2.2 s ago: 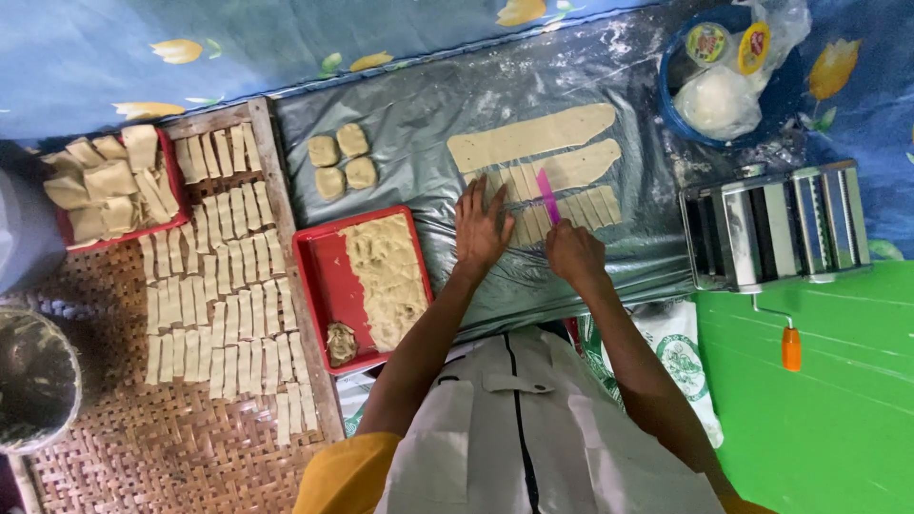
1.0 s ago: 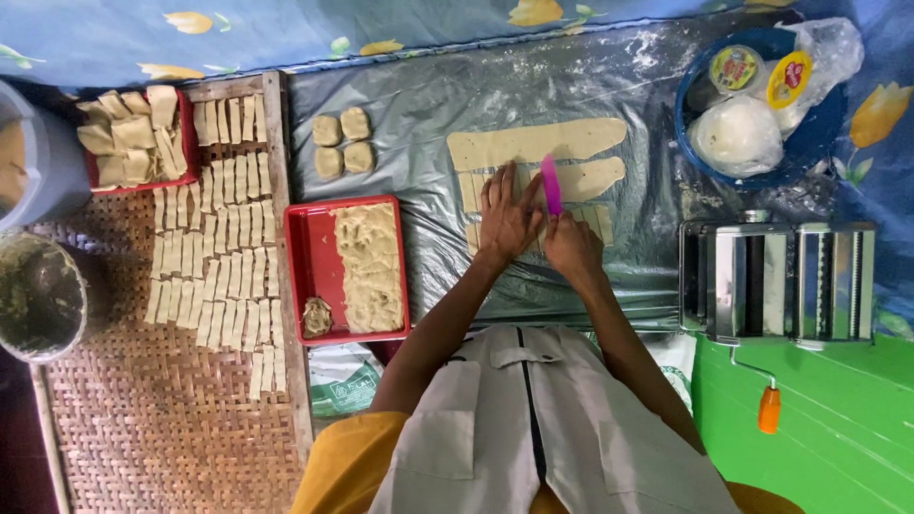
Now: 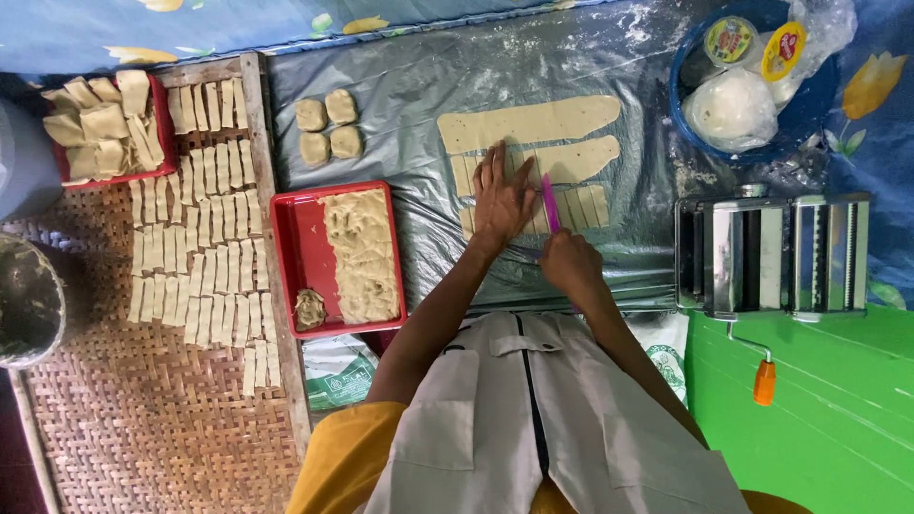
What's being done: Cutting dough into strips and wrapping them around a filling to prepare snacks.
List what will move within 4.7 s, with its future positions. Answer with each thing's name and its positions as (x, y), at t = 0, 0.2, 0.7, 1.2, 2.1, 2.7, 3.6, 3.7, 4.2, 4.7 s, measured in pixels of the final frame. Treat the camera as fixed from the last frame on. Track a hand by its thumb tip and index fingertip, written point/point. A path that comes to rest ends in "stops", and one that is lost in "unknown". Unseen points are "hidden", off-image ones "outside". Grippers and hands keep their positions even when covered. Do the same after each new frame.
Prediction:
pink plastic spatula: (551, 208) (550, 197) (556, 172) (554, 174) (560, 205) (562, 169) (559, 170) (559, 170) (565, 189) (561, 185)
left hand: (530, 187)/(532, 162) (531, 187)/(533, 163) (536, 188)/(541, 158) (541, 190)/(542, 161) (538, 191)/(539, 162) (539, 193)/(544, 164) (550, 194)/(549, 162) (548, 197)/(548, 162) (541, 189)/(537, 158) (541, 194)/(542, 163)
right hand: (547, 244)/(553, 252) (548, 229)/(554, 238) (557, 201)/(562, 210) (554, 204)/(562, 212) (561, 233)/(567, 250) (562, 199)/(569, 208) (551, 203)/(559, 210) (551, 202)/(560, 208) (562, 220)/(567, 231) (559, 218)/(558, 235)

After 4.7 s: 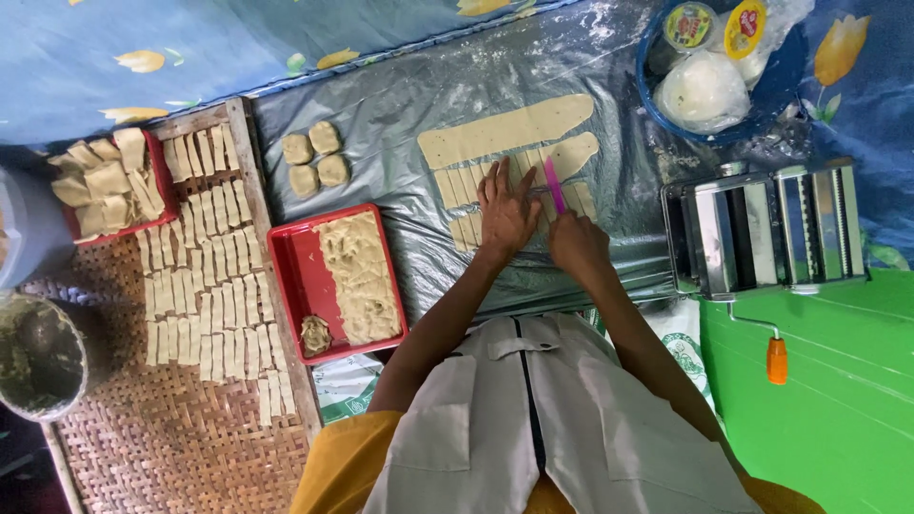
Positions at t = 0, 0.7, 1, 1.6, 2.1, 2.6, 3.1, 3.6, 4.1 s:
pink plastic spatula: (556, 190) (567, 177) (563, 174) (562, 170) (557, 168) (564, 187) (571, 196) (558, 176) (571, 199)
right hand: (556, 223)/(559, 239) (569, 204)/(579, 218) (567, 199)/(573, 215) (563, 199)/(573, 212) (554, 197)/(561, 211) (565, 217)/(572, 232) (573, 224)/(578, 240) (559, 202)/(564, 218) (575, 224)/(582, 240)

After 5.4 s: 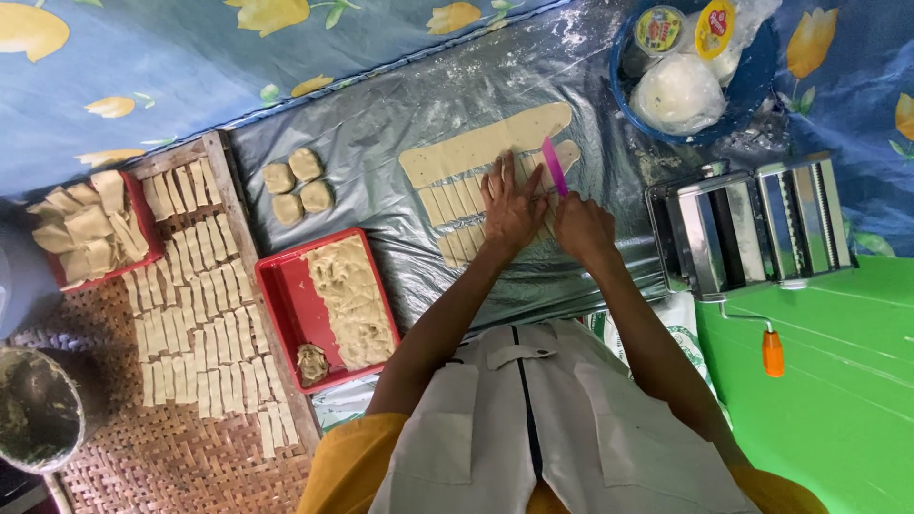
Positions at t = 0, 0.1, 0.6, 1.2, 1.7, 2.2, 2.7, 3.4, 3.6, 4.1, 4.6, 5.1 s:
pink plastic spatula: (556, 170) (554, 169) (562, 183) (565, 193) (563, 182) (561, 168) (563, 162) (567, 159) (567, 162) (607, 206) (593, 246) (589, 252)
rounded dough scrap: hidden hidden hidden hidden hidden hidden (573, 146) (573, 146) (573, 146) (573, 146) (555, 123) (573, 112)
left hand: (545, 198)/(540, 168) (546, 199)/(541, 169) (544, 196)/(537, 167) (542, 195)/(536, 169) (543, 197)/(536, 169) (545, 201)/(543, 168) (550, 201)/(549, 168) (552, 200)/(541, 164) (552, 196)/(537, 162) (547, 179)/(547, 156) (543, 140)/(540, 126) (558, 116)/(569, 104)
right hand: (563, 196)/(570, 209) (558, 194)/(566, 209) (568, 210)/(574, 228) (568, 224)/(578, 237) (567, 211)/(573, 227) (567, 196)/(574, 211) (569, 191)/(577, 204) (573, 188)/(578, 204) (573, 188)/(578, 203) (609, 233)/(613, 253) (588, 279)/(589, 277) (588, 281)/(582, 289)

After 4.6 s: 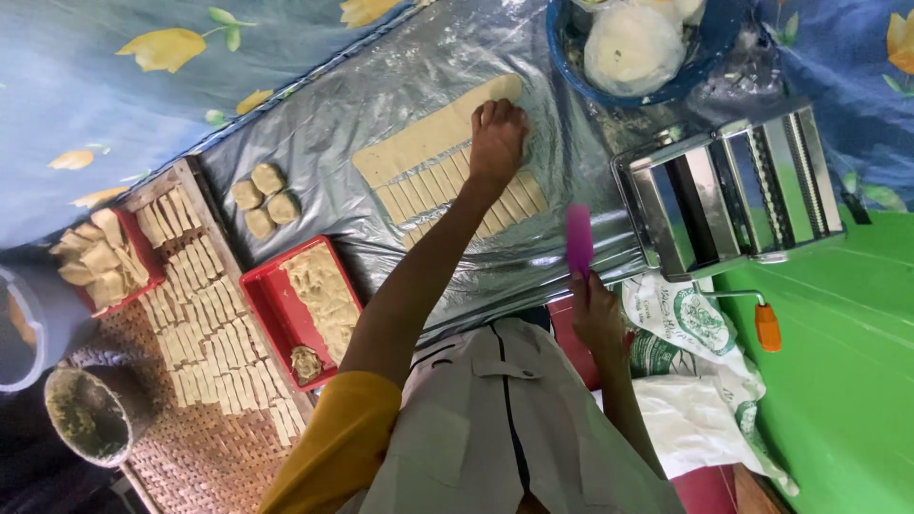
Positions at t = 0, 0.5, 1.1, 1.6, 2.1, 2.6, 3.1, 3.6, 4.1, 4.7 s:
pink plastic spatula: (578, 248) (574, 255) (507, 269) (424, 293) (427, 299) (417, 303) (419, 306) (422, 301) (450, 201) (413, 151)
rounded dough scrap: (524, 121) (526, 117) (334, 313) (283, 361) (291, 345) hidden hidden hidden hidden hidden
left hand: (526, 133)/(521, 119) (527, 114)/(539, 97) (370, 300)/(359, 290) (335, 324)/(318, 315) (331, 325)/(307, 315) (337, 325)/(316, 327) (336, 321)/(321, 322) (332, 322)/(321, 325) (329, 328)/(308, 324) (395, 205)/(396, 190)
right hand: (572, 284)/(575, 281) (572, 287)/(568, 294) (510, 298)/(514, 307) (436, 318)/(446, 325) (438, 324)/(446, 332) (428, 328)/(437, 334) (431, 332)/(440, 337) (431, 330)/(439, 334) (453, 224)/(469, 232) (422, 172)/(439, 176)

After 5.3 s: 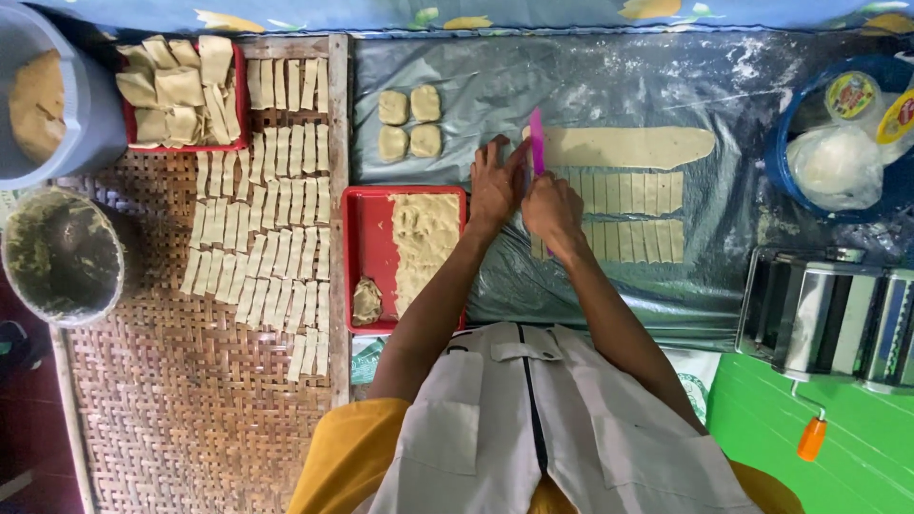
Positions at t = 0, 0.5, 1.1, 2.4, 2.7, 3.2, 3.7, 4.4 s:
pink plastic spatula: (537, 150) (539, 180) (556, 196) (598, 222) (592, 222) (550, 213) (554, 186) (552, 171)
thin dough trimming: (527, 137) (527, 137) (528, 138) (530, 161) (515, 169) (349, 294) hidden hidden
left hand: (520, 171)/(527, 143) (518, 173)/(527, 142) (523, 170)/(528, 148) (533, 170)/(531, 167) (511, 168)/(512, 166) (359, 288)/(356, 283) (354, 290)/(333, 283) (467, 220)/(469, 210)
right hand: (535, 189)/(543, 193) (530, 214)/(537, 221) (548, 226)/(544, 240) (600, 247)/(587, 258) (592, 247)/(582, 259) (556, 240)/(551, 252) (558, 215)/(549, 223) (554, 208)/(558, 217)

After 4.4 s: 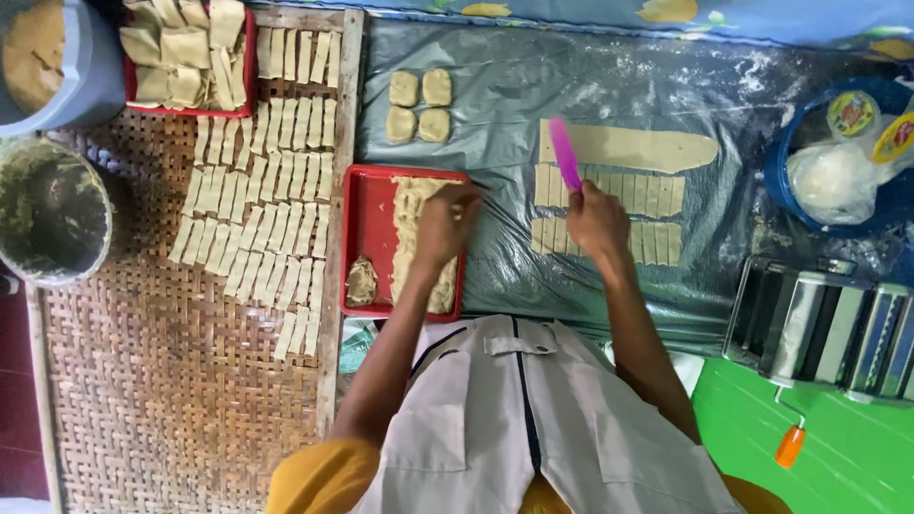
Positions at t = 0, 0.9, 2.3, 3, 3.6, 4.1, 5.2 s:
pink plastic spatula: (567, 161) (597, 181) (561, 150) (562, 178) (557, 182) (565, 162) (572, 158)
left hand: (479, 204)/(482, 194) (539, 195)/(539, 174) (550, 155)/(552, 143) (550, 161)/(557, 139) (545, 162)/(554, 139) (539, 163)/(549, 138) (562, 178)/(564, 143)
right hand: (567, 198)/(569, 208) (605, 210)/(609, 219) (555, 183)/(557, 200) (554, 210)/(555, 224) (549, 214)/(549, 237) (561, 194)/(561, 216) (564, 186)/(566, 207)

